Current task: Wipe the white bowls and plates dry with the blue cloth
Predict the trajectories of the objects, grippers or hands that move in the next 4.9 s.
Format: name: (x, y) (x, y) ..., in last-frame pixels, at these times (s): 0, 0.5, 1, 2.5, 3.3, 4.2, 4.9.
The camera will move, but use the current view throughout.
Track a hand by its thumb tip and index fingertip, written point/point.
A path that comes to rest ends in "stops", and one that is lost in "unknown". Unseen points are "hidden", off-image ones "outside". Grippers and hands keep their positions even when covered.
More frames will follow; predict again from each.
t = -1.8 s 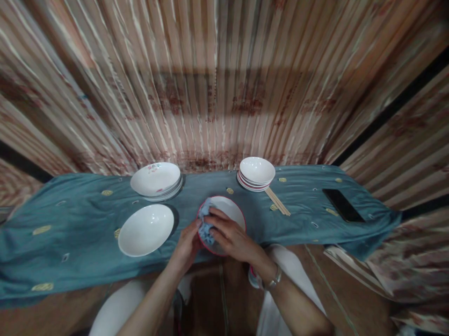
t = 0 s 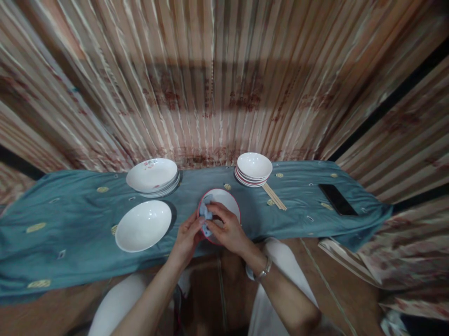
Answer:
white bowl with red rim: (220, 215) (224, 220) (222, 216) (217, 213) (212, 212) (213, 213) (205, 206)
blue cloth: (206, 214) (222, 199) (210, 205) (221, 199) (206, 225) (220, 201) (212, 230)
left hand: (206, 218)/(208, 210) (215, 222)/(215, 209) (210, 220)/(210, 208) (209, 218)/(206, 206) (202, 217)/(200, 205) (202, 215)/(202, 206) (195, 211)/(195, 206)
right hand: (206, 222)/(201, 211) (225, 199)/(223, 192) (210, 213)/(208, 207) (225, 208)/(220, 205) (215, 233)/(207, 235) (225, 209)/(219, 205) (212, 235)/(207, 230)

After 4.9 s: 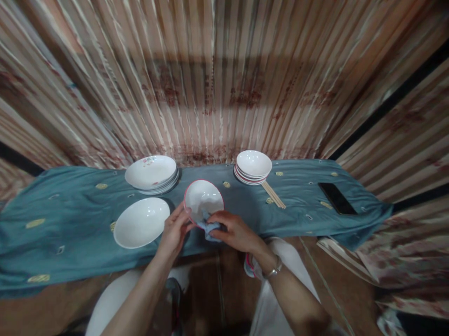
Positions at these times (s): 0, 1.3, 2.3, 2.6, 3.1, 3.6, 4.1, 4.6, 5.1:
white bowl with red rim: (203, 203) (218, 216) (198, 199) (206, 204) (216, 212) (216, 213) (214, 205) (207, 206) (215, 209)
blue cloth: (210, 228) (221, 193) (226, 227) (221, 201) (213, 195) (208, 208) (201, 221) (207, 230) (210, 203)
left hand: (194, 209)/(193, 203) (208, 220)/(206, 206) (187, 208)/(185, 195) (198, 211)/(188, 195) (210, 217)/(203, 199) (212, 221)/(202, 201) (192, 209)/(201, 200) (198, 212)/(190, 198) (206, 214)/(206, 209)
right hand: (210, 233)/(205, 228) (223, 194)/(222, 187) (221, 214)/(226, 223) (224, 200)/(224, 200) (211, 196)/(212, 195) (203, 210)/(206, 208) (199, 230)/(197, 216) (212, 230)/(205, 232) (214, 209)/(211, 196)

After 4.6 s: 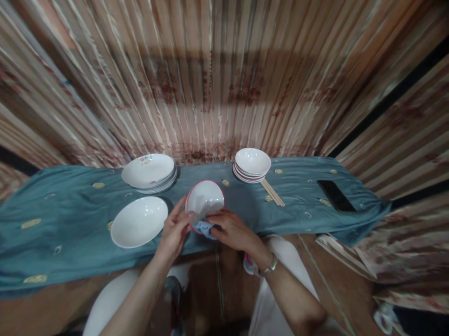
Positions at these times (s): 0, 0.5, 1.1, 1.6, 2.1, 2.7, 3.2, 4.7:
white bowl with red rim: (205, 204) (212, 208) (205, 202) (207, 204) (209, 210) (216, 222) (210, 209) (207, 201)
blue cloth: (205, 229) (208, 201) (200, 223) (206, 227) (220, 215) (222, 215) (231, 196) (210, 190)
left hand: (195, 211)/(188, 197) (203, 213)/(204, 208) (192, 207)/(194, 210) (193, 205)/(196, 209) (201, 216)/(193, 193) (216, 229)/(216, 217) (208, 209)/(207, 212) (202, 198)/(206, 198)
right hand: (211, 229)/(203, 231) (212, 208)/(209, 195) (196, 241)/(194, 222) (212, 229)/(206, 229) (216, 225)/(218, 226) (218, 227)/(218, 221) (231, 202)/(227, 190) (211, 200)/(209, 183)

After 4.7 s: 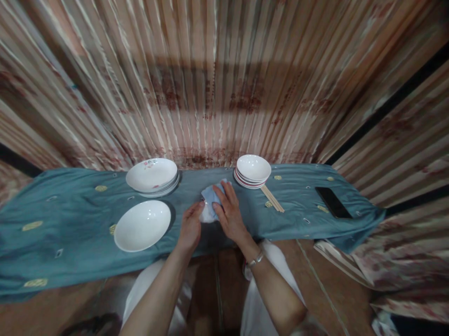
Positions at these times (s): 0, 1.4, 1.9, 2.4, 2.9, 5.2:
white bowl with red rim: (210, 206) (217, 202) (212, 200) (219, 195) (223, 197) (204, 197)
blue cloth: (213, 195) (234, 195) (221, 213) (226, 211) (245, 190) (228, 195)
left hand: (207, 203)/(210, 203) (203, 201)/(204, 202) (199, 199)/(199, 200) (208, 203)/(210, 204) (204, 202)/(211, 203) (192, 195)/(197, 189)
right hand: (215, 205)/(213, 188) (236, 190)/(228, 181) (225, 193)/(210, 190) (227, 190)/(214, 189) (241, 184)/(232, 182) (226, 200)/(225, 187)

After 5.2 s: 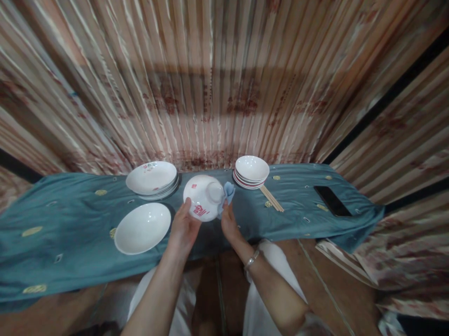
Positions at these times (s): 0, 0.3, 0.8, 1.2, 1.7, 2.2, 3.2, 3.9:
white bowl with red rim: (203, 198) (201, 197) (207, 195) (213, 199) (206, 196) (191, 197) (204, 200) (202, 199)
blue cloth: (227, 196) (218, 198) (221, 196) (223, 199) (225, 204) (228, 200) (218, 195) (210, 199)
left hand: (191, 195)/(196, 190) (193, 196)/(198, 192) (203, 200)/(205, 199) (208, 204)/(208, 208) (196, 196)/(198, 195) (179, 195)/(182, 190) (197, 197)/(201, 192) (193, 196)/(199, 191)
right hand: (225, 200)/(224, 188) (216, 206)/(226, 190) (217, 202)/(227, 184) unknown

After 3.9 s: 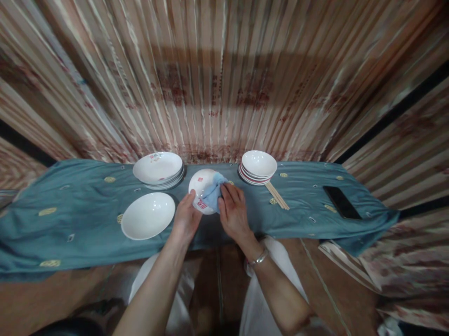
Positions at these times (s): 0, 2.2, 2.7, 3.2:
white bowl with red rim: (206, 191) (223, 192) (219, 188) (217, 190)
blue cloth: (214, 191) (244, 188) (220, 211) hidden
left hand: (198, 188)/(203, 184) (213, 191)/(213, 189) (216, 190)/(215, 194) (224, 200)/(226, 201)
right hand: (221, 199)/(218, 185) (245, 184)/(236, 174) (220, 199)/(215, 201) unknown

